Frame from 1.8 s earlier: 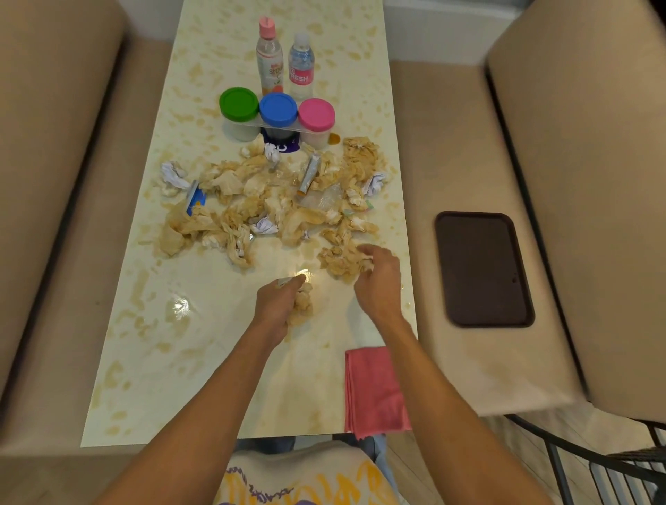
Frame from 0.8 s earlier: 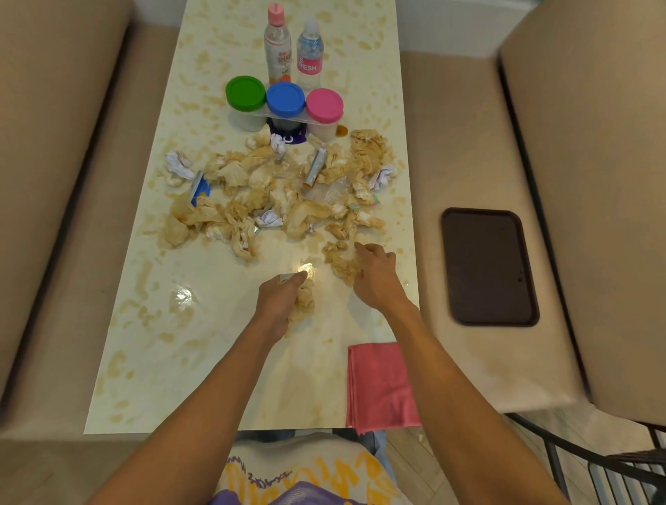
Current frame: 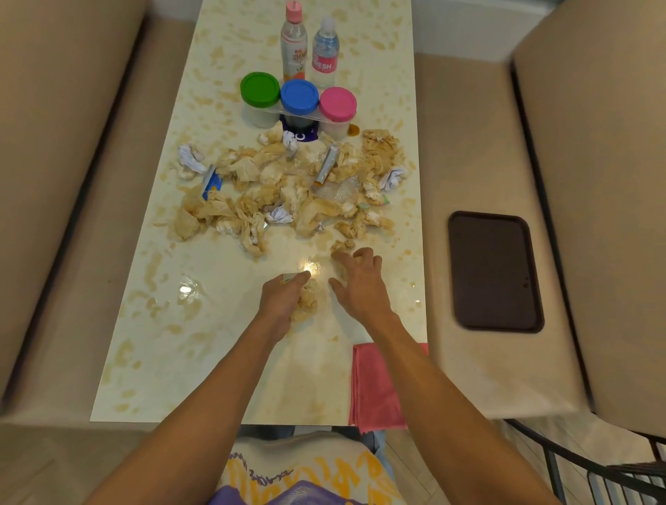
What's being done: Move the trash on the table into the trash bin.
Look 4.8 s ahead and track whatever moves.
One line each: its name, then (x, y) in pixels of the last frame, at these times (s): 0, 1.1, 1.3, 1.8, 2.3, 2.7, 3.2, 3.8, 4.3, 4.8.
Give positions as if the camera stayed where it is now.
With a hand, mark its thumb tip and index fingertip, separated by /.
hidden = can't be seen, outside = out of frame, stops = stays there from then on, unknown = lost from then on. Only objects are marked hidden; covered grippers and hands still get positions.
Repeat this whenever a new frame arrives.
crumpled brown tissue wad: (306, 300) (294, 304) (294, 310) (323, 359) (346, 477) (323, 476) (309, 403) (312, 397) (323, 403) (323, 403)
stained brown tissue clump: (342, 256) (332, 267) (337, 288) (370, 352) (390, 462) (366, 469) (332, 393) hidden hidden hidden
left hand: (309, 273)/(308, 278) (297, 278)/(296, 283) (300, 283)/(299, 291) (330, 329)/(329, 333) (356, 441)/(342, 427) (330, 448)/(327, 445) (305, 387)/(303, 388) (321, 366)/(319, 369) (320, 405)/(319, 402) (336, 463)/(337, 453)
right hand: (334, 280)/(335, 255) (344, 275)/(334, 262) (332, 292)/(332, 283) (362, 352)/(360, 337) (378, 467)/(376, 447) (355, 472)/(354, 456) (330, 399)/(332, 388) (343, 398)/(339, 386) (348, 422)/(341, 408) (373, 463)/(362, 454)

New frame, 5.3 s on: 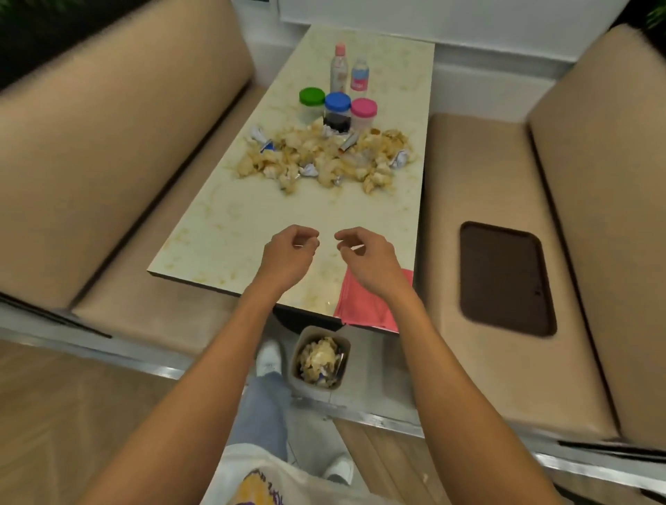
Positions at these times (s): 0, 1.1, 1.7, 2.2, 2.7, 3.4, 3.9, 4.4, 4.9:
bunch of brown tissue scraps: (288, 181) (282, 187) (265, 187) (250, 202) (252, 204) (236, 196) (219, 203) (225, 189) (207, 189)
left hand: (313, 239)/(319, 234) (253, 172)/(258, 172) (258, 176)/(266, 180) (249, 183)/(251, 188) (249, 186)/(253, 190) (227, 176)/(236, 182) (215, 183)/(220, 191) (218, 174)/(230, 182) (202, 172)/(206, 176)
right hand: (346, 245)/(335, 236) (282, 195)/(279, 189) (258, 187)/(260, 181) (291, 193)/(290, 178) (264, 186)/(264, 180) (256, 167)/(244, 159) (247, 184)/(240, 179) (223, 178)/(223, 173) (227, 158)/(223, 157)

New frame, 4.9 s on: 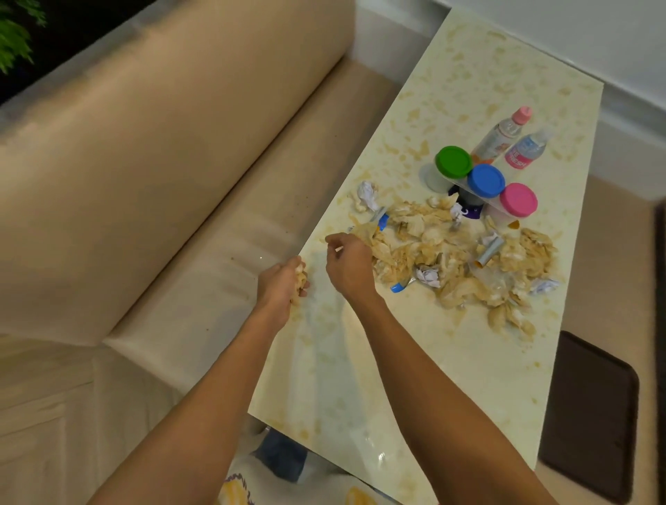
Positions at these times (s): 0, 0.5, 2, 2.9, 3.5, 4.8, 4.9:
bunch of brown tissue scraps: (300, 281) (286, 280) (309, 288) (336, 296) (346, 295) (310, 294) (309, 293)
large brown tissue piece: hidden hidden (360, 242) (360, 283) (354, 290) hidden hidden
left hand: (301, 264)/(304, 271) (283, 260)/(288, 267) (306, 269)/(311, 279) (336, 274)/(344, 280) (349, 275)/(353, 282) (317, 266)/(316, 280) (315, 266)/(314, 279)
right hand: (335, 250)/(329, 242) (334, 263)/(323, 267) (370, 270)/(370, 251) (382, 287)/(382, 279) (355, 291)/(363, 282) (384, 270)/(383, 248) (387, 260)/(383, 237)

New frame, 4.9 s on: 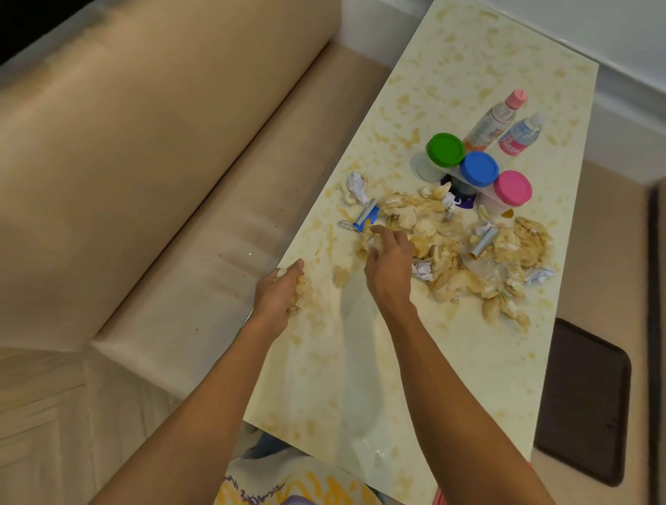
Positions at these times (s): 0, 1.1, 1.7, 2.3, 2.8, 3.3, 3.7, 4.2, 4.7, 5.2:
bunch of brown tissue scraps: (299, 292) (299, 300) (299, 292) (296, 291) (317, 314) (370, 398) outside outside (350, 439) (354, 427)
blue and silver wrapper: (366, 217) (366, 217) (354, 238) (346, 251) (375, 327) outside outside outside (394, 489) (392, 485)
left hand: (304, 263)/(303, 276) (301, 272)/(301, 284) (304, 261)/(304, 273) (301, 263)/(300, 275) (322, 285)/(320, 296) (382, 370)/(378, 381) outside outside (342, 429)/(348, 425) (353, 418)/(346, 409)
right hand: (378, 254)/(373, 230) (329, 290)/(333, 269) (368, 249)/(357, 231) (353, 254)/(345, 245) (370, 296)/(363, 289) (431, 433)/(429, 425) outside outside (366, 448)/(368, 438) (356, 451)/(358, 427)

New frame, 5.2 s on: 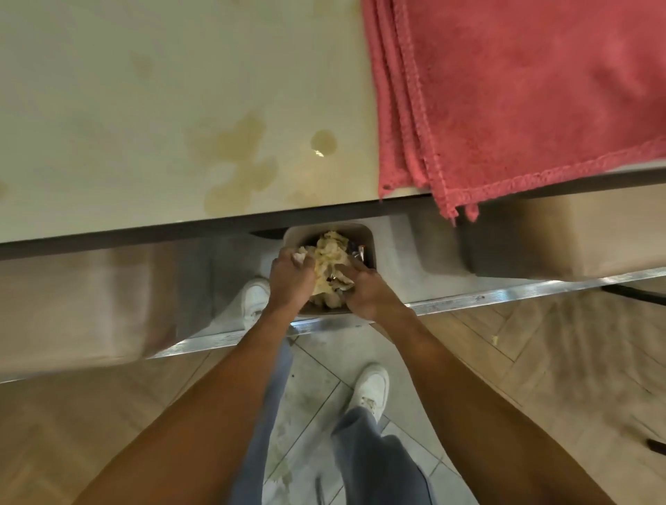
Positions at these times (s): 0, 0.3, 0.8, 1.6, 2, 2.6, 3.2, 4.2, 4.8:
left hand: (310, 252)/(299, 251) (342, 290)/(328, 261) (330, 298)/(327, 277) unknown
right hand: (347, 294)/(335, 266) (372, 293)/(357, 273) (365, 320)/(350, 290) unknown

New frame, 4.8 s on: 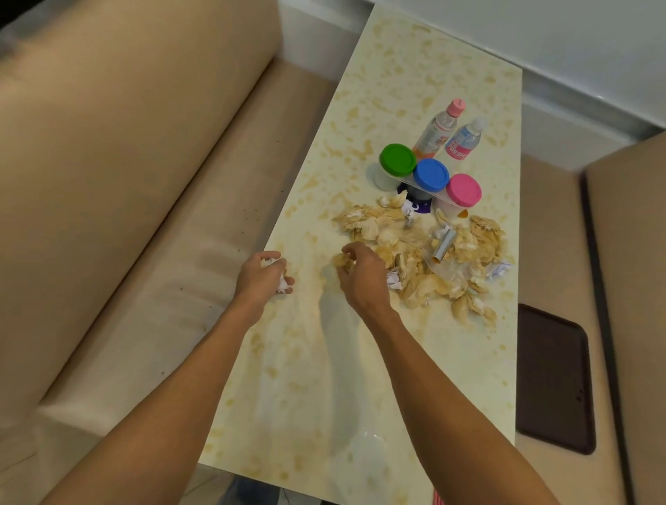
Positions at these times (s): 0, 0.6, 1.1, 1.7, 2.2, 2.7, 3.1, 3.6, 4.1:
crumpled white paper ball: (279, 278) (289, 295) (288, 296) (303, 295) (307, 299) hidden hidden hidden hidden
crumpled yellow-brown tissues: (342, 261) (297, 285) (296, 291) (320, 276) (324, 278) (305, 296) stops
crumpled white paper ball: (393, 280) (393, 280) (393, 280) (393, 280) (393, 280) (393, 280) (389, 280) (385, 280) (384, 244)
thin blue wrapper strip: (363, 294) (363, 294) (363, 294) (363, 294) (363, 294) (363, 294) (363, 294) (370, 290) (364, 248)
left hand: (281, 264)/(281, 257) (297, 265)/(302, 269) (298, 271)/(299, 273) (311, 266)/(318, 270) (316, 275)/(323, 274) (308, 275)/(311, 274) stops
right hand: (345, 266)/(346, 252) (320, 289)/(301, 276) (383, 265)/(387, 249) (339, 273)/(338, 267) (322, 289)/(337, 256) (328, 296)/(319, 287) (356, 300)/(366, 277) (385, 287)/(375, 283) (360, 263)/(372, 246)

